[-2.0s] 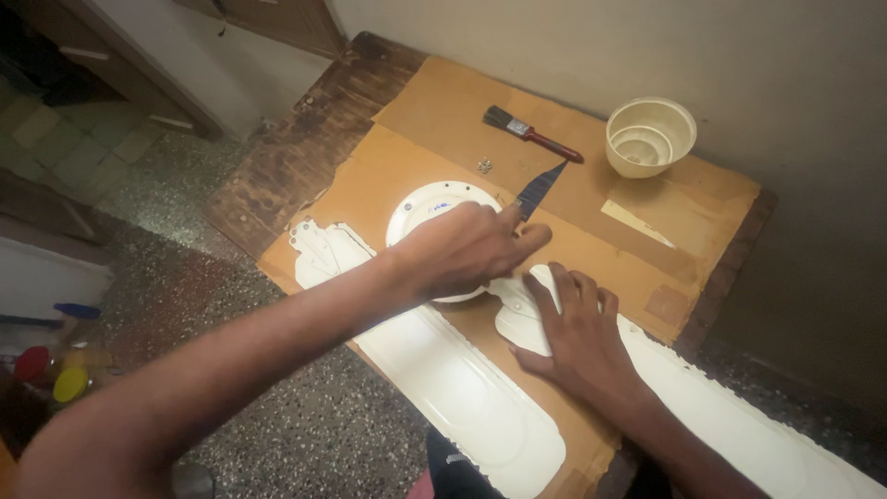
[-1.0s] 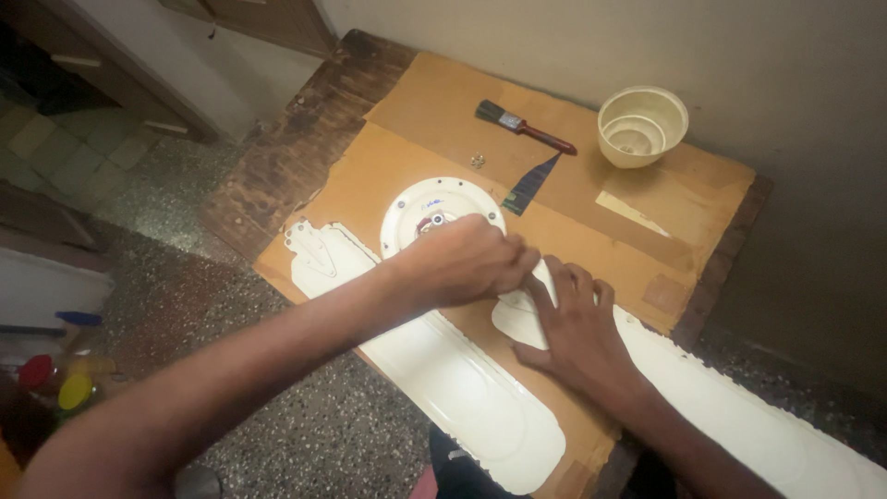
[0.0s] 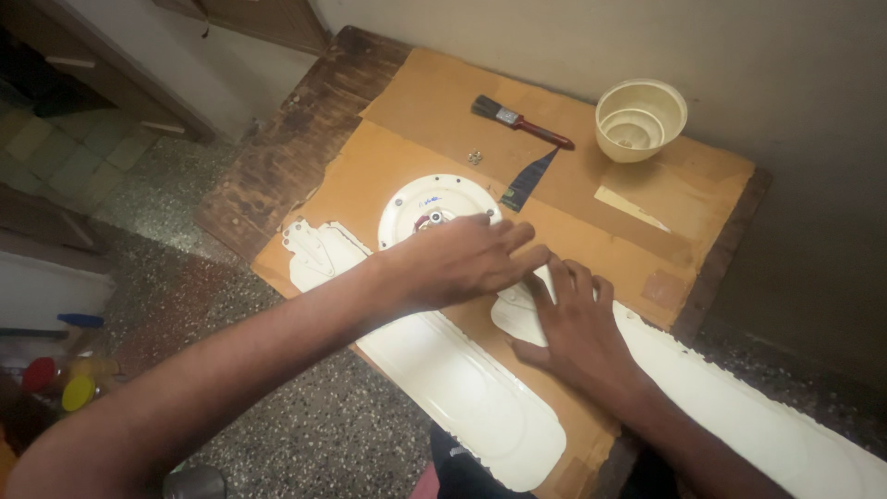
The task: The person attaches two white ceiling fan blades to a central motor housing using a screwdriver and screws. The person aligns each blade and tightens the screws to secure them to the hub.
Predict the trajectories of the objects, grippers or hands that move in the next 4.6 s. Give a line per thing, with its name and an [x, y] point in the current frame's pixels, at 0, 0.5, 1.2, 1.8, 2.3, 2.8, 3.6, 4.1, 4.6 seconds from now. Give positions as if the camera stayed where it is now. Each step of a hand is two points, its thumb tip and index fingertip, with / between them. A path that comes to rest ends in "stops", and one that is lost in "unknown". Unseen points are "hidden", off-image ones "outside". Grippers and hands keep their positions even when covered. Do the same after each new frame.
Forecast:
black-handled screwdriver: hidden hidden hidden [504, 263] [502, 251] [452, 311] [453, 312] [453, 309] [444, 318]
white fan blade: [686, 391] [691, 396] [689, 398] [683, 396] [680, 398] [674, 391] [643, 362] [607, 366] [607, 366]
left hand: [511, 264]/[531, 247] [525, 269]/[512, 236] [514, 259]/[513, 235] [479, 262]/[458, 261] [496, 270]/[454, 260] [450, 330]/[435, 347] [453, 326]/[443, 350] [455, 320]/[445, 345] [447, 326]/[441, 348]
right hand: [515, 344]/[529, 267] [513, 344]/[530, 268] [512, 346]/[527, 270] [512, 346]/[529, 271] [513, 346]/[530, 272] [514, 348]/[526, 273] [540, 354]/[549, 271] [541, 328]/[564, 266] [552, 252]/[546, 239]

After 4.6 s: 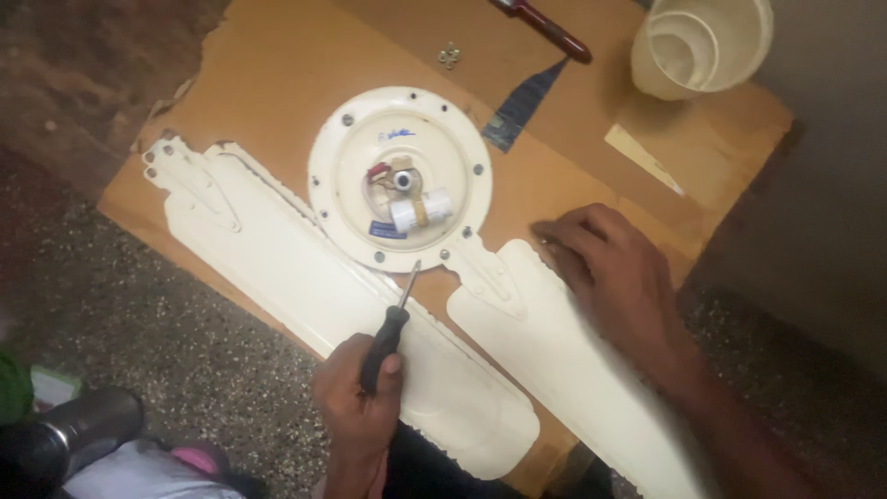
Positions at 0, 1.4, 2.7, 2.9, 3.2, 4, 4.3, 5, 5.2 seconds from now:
black-handled screwdriver: [391, 328] [414, 337] [417, 342] [415, 343] [415, 347] [524, 354] [592, 353] [598, 363] [616, 346]
white fan blade: [582, 384] [582, 384] [582, 384] [582, 384] [582, 384] [582, 384] [582, 384] [596, 388] [610, 378]
small metal screw: [539, 238] [488, 203] [450, 66] [444, 65] hidden hidden hidden hidden hidden
left hand: [397, 351]/[384, 364] [416, 362]/[391, 363] [420, 368]/[396, 373] [418, 368]/[395, 374] [418, 373]/[397, 375] [532, 418]/[511, 410] [446, 393]/[440, 373] [460, 395]/[422, 328] [463, 382]/[474, 327]
right hand: [549, 254]/[543, 232] [496, 212]/[505, 178] [455, 68]/[457, 24] [451, 75]/[449, 26] [497, 84]/[501, 29] [509, 400]/[506, 357] [561, 385]/[562, 371] [528, 422]/[575, 378] [547, 408]/[593, 362]

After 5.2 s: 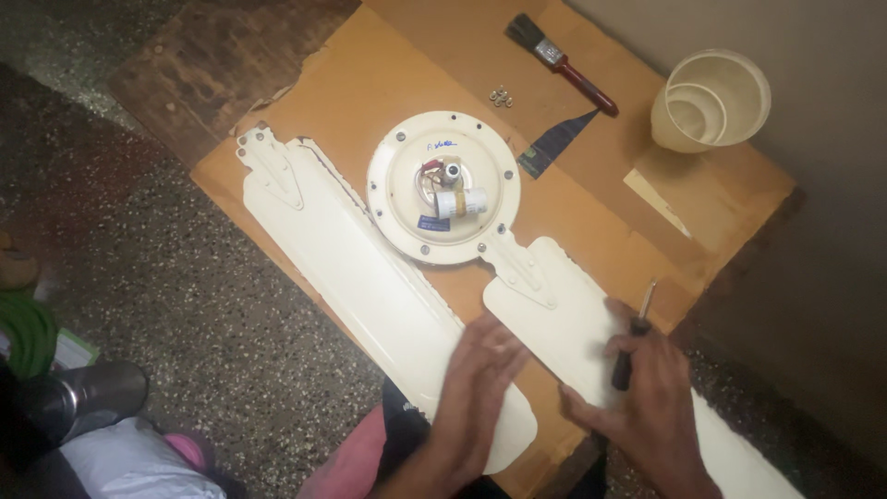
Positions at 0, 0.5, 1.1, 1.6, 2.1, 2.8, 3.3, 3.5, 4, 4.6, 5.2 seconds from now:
black-handled screwdriver: [635, 337] [642, 334] [657, 329] [656, 328] [644, 324] [637, 322] [635, 319] [640, 319] [532, 331] [429, 286] [448, 288]
white fan blade: [626, 377] [639, 374] [649, 369] [645, 368] [638, 361] [631, 358] [633, 357] [631, 354] [636, 352] [641, 356] [653, 358]
left hand: [499, 347]/[509, 310] [520, 361]/[526, 331] [500, 347]/[491, 312] [473, 207]/[436, 124] [478, 210]/[455, 144] [473, 214]/[453, 148] [467, 255]/[417, 175] [489, 312]/[485, 275] [527, 351]/[535, 319] [433, 309]/[418, 281] [450, 307]/[444, 274]
right hand: [567, 391]/[613, 349] [582, 391]/[620, 351] [584, 390]/[633, 347] [586, 383]/[633, 343] [579, 379]/[620, 339] [578, 375]/[614, 331] [576, 378]/[611, 329] [581, 387]/[620, 312] [526, 422]/[562, 280] [565, 371]/[613, 290] [574, 384]/[609, 300]

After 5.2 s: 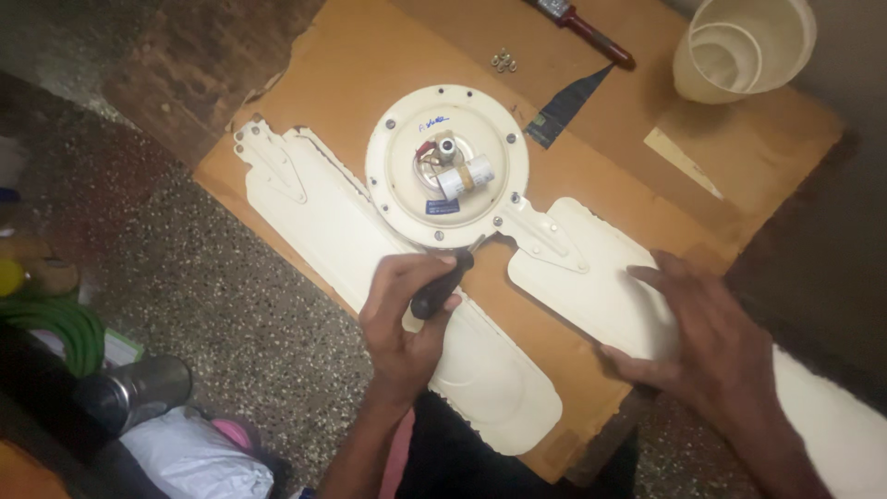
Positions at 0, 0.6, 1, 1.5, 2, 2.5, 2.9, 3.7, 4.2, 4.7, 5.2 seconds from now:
black-handled screwdriver: [452, 273] [495, 225] [501, 220] [500, 215] [497, 215] [512, 228] hidden hidden hidden hidden hidden
white fan blade: [690, 330] [700, 327] [701, 328] [700, 332] [692, 330] [693, 333] [693, 333] [692, 330] [689, 327] [691, 331] [715, 340]
left hand: [457, 292]/[445, 259] [498, 236]/[502, 204] [501, 235]/[504, 195] [511, 236]/[506, 188] [514, 234]/[506, 194] [497, 230]/[537, 207] [512, 235]/[508, 215] [488, 233]/[480, 210] [521, 220]/[521, 193] [501, 227]/[510, 216] [503, 243]/[519, 233]
right hand: [602, 361]/[638, 269] [610, 348]/[632, 272] [604, 350]/[628, 271] [601, 350]/[627, 275] [598, 352]/[621, 277] [600, 348]/[620, 275] [600, 348]/[620, 278] [596, 357]/[603, 276] [597, 355]/[599, 272] [596, 354]/[593, 275] [539, 300]/[558, 226]

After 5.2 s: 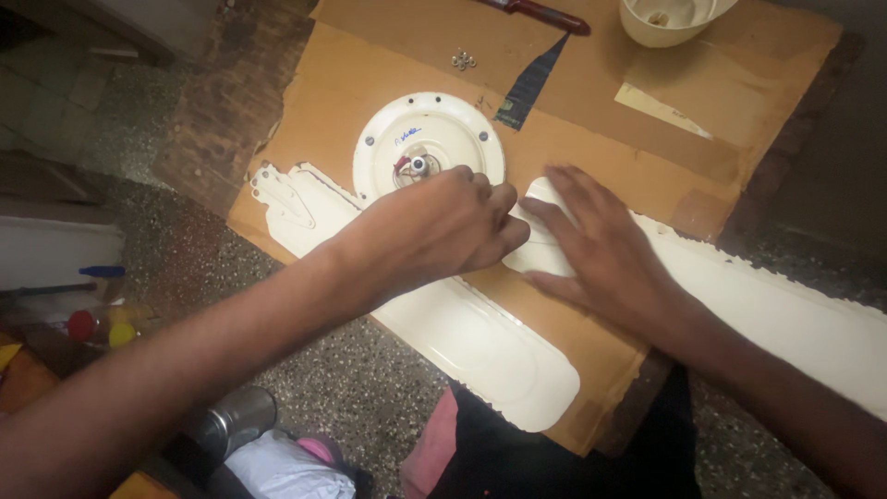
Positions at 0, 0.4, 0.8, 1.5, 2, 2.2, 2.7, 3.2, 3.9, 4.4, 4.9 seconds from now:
left hand: [470, 228]/[483, 215] [472, 231]/[493, 212] [457, 228]/[487, 209] [443, 229]/[479, 200] [455, 232]/[470, 206] [460, 224]/[467, 201] [461, 244]/[509, 234] [483, 233]/[479, 212] [469, 238]/[497, 216] [491, 223]/[489, 194] [464, 246]/[506, 230]
right hand: [531, 279]/[530, 203] [494, 251]/[508, 190] [498, 228]/[503, 193] [501, 233]/[510, 189] [501, 229]/[519, 189] [502, 235]/[519, 193] [504, 235]/[519, 194] [504, 234]/[519, 194] [511, 237]/[519, 195] stops

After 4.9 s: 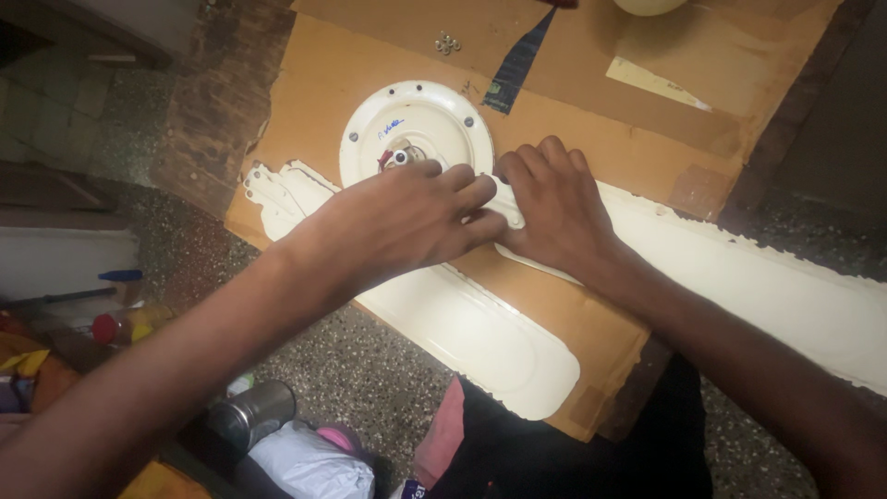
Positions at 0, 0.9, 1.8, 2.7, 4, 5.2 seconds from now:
left hand: [443, 234]/[484, 215] [473, 212]/[459, 195] [486, 191]/[457, 185] [479, 248]/[484, 229] [470, 242]/[474, 221] [474, 246]/[479, 228]

